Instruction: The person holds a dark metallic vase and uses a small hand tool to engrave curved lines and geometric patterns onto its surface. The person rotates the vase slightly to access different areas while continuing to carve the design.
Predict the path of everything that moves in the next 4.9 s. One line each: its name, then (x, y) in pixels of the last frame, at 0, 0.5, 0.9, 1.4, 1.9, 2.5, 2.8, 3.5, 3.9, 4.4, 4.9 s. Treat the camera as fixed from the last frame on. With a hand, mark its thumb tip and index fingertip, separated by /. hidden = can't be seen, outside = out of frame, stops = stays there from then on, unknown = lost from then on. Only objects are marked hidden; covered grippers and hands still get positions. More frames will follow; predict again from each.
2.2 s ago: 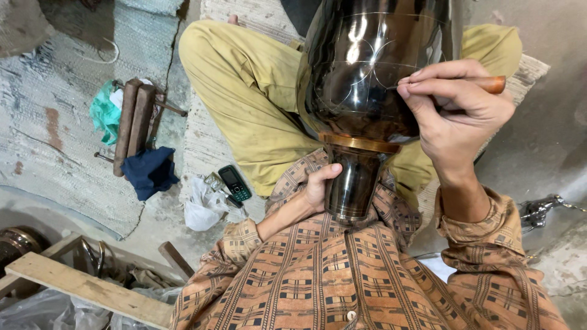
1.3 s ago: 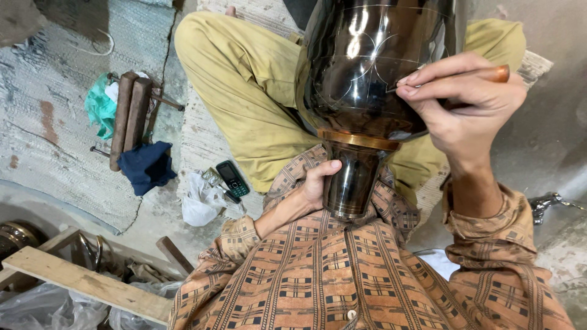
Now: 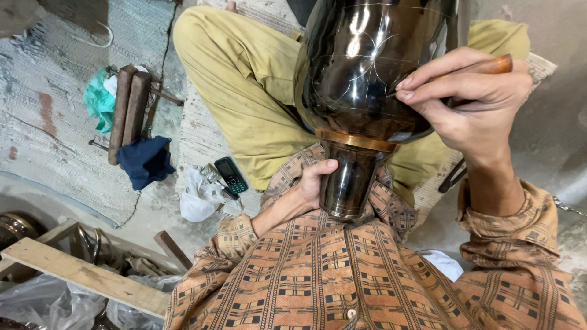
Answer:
orange-handled engraving tool: (453, 77) (454, 80) (460, 92) (488, 88) (476, 110) (477, 106) (475, 105) (473, 112) (470, 116) (463, 121) (455, 128)
left hand: (334, 162)/(361, 171) (332, 160)/(362, 169) (330, 161)/(366, 167) (327, 159)/(369, 166) (333, 160)/(376, 165) (332, 159)/(375, 163) (332, 160)/(375, 163) (335, 160)/(374, 165) (335, 160)/(372, 164) (334, 159)/(365, 166) (335, 161)/(363, 167)
right hand: (406, 84)/(409, 90) (409, 91)/(412, 97) (420, 102)/(420, 112) (448, 83)/(455, 89) (439, 92)/(453, 97) (437, 90)/(446, 98) (438, 89)/(450, 96) (436, 97)/(447, 103) (432, 99)/(445, 106) (425, 103)/(437, 112) (418, 108)/(426, 119)

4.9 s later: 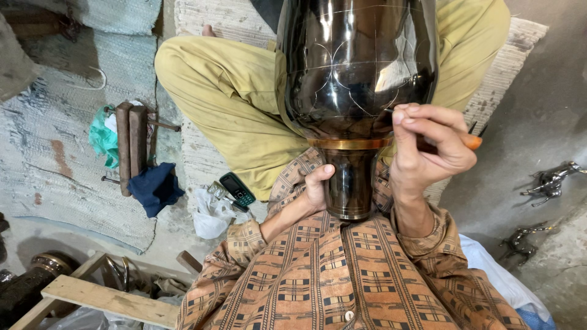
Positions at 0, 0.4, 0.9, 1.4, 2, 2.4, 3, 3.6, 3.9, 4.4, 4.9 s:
orange-handled engraving tool: (434, 126) (424, 133) (480, 129) (491, 132) (522, 97) (422, 94) (411, 84) stops
left hand: (331, 167)/(360, 167) (330, 165)/(361, 164) (338, 181)/(349, 165) (319, 173)/(377, 167) (322, 168)/(372, 159) (325, 167)/(375, 159) stops
right hand: (395, 111)/(404, 121) (385, 116)/(392, 126) (446, 116)/(459, 125) (452, 119)/(467, 131) (475, 91)/(490, 97) (380, 99)/(387, 99) (364, 89)/(366, 92) (364, 91)/(365, 97) (366, 92)/(368, 99) (371, 97)/(370, 104) (373, 101)/(371, 108)

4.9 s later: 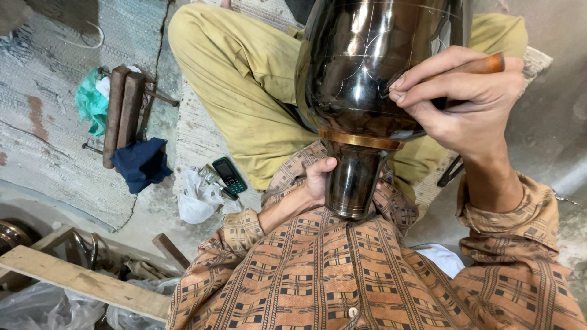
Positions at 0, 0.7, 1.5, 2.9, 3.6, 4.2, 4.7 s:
orange-handled engraving tool: (447, 77) (454, 85) (463, 93) (482, 104) (478, 109) (472, 118) (473, 120)
right hand: (402, 88)/(401, 94) (411, 98)/(412, 104) (424, 102)/(425, 110) (442, 89)/(457, 97) (440, 92)/(450, 104) (436, 98)/(445, 111) (443, 99)/(449, 112)

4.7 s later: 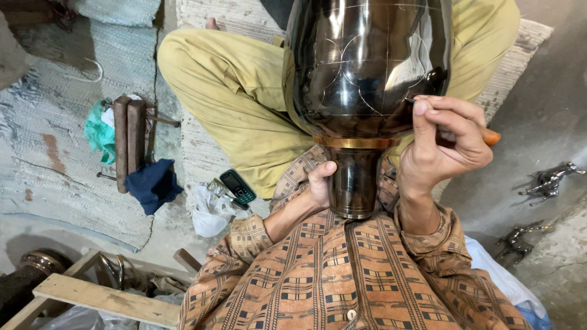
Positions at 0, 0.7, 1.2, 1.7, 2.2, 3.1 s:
orange-handled engraving tool: (453, 119) (444, 127) (434, 132) (428, 136) (427, 136) (486, 133)
left hand: (331, 163)/(375, 161) (332, 165)/(368, 166) (334, 164)/(363, 166) (335, 164)/(362, 167) (333, 163)/(364, 164) (321, 170)/(376, 164)
right hand: (420, 100)/(428, 113) (407, 107)/(414, 121) (398, 113)/(407, 126) (392, 115)/(400, 129) (389, 118)/(396, 130) (451, 122)/(465, 132)

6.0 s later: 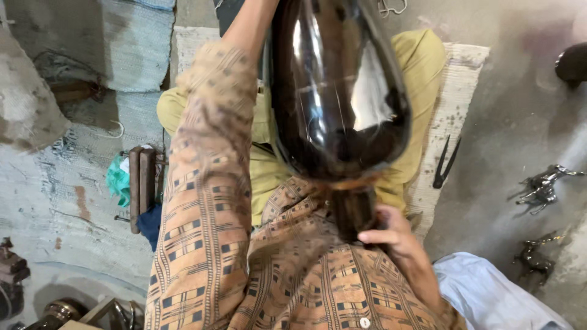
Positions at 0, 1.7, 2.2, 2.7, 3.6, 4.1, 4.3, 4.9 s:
dark metallic vase: (338, 92) (319, 80) (311, 54) (313, 41) (318, 47) stops

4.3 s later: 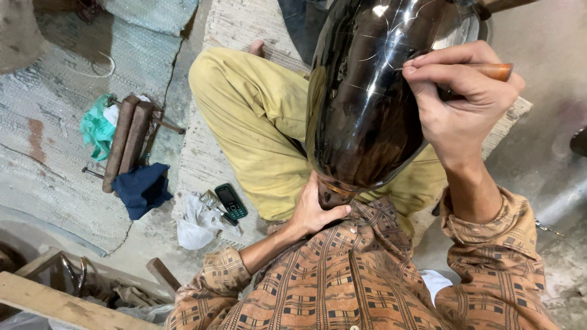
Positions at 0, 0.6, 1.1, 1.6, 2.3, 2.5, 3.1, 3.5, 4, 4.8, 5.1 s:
dark metallic vase: (383, 85) (382, 86) (381, 88) (380, 88) (377, 88) (376, 89) (378, 88) (374, 92) stops
orange-handled engraving tool: (456, 71) (456, 70) (462, 73) (464, 77) (462, 88) (464, 91) (485, 102) (474, 114) (478, 114) (472, 117) (470, 119)
right hand: (413, 68)/(410, 75) (412, 71)/(411, 78) (419, 75)/(414, 87) (421, 81)/(417, 91) (421, 90)/(419, 96) (423, 93)/(421, 99) (446, 91)/(458, 93) (448, 96)/(459, 101) (447, 93)/(455, 102) (441, 96)/(449, 108) (439, 99)/(447, 109)

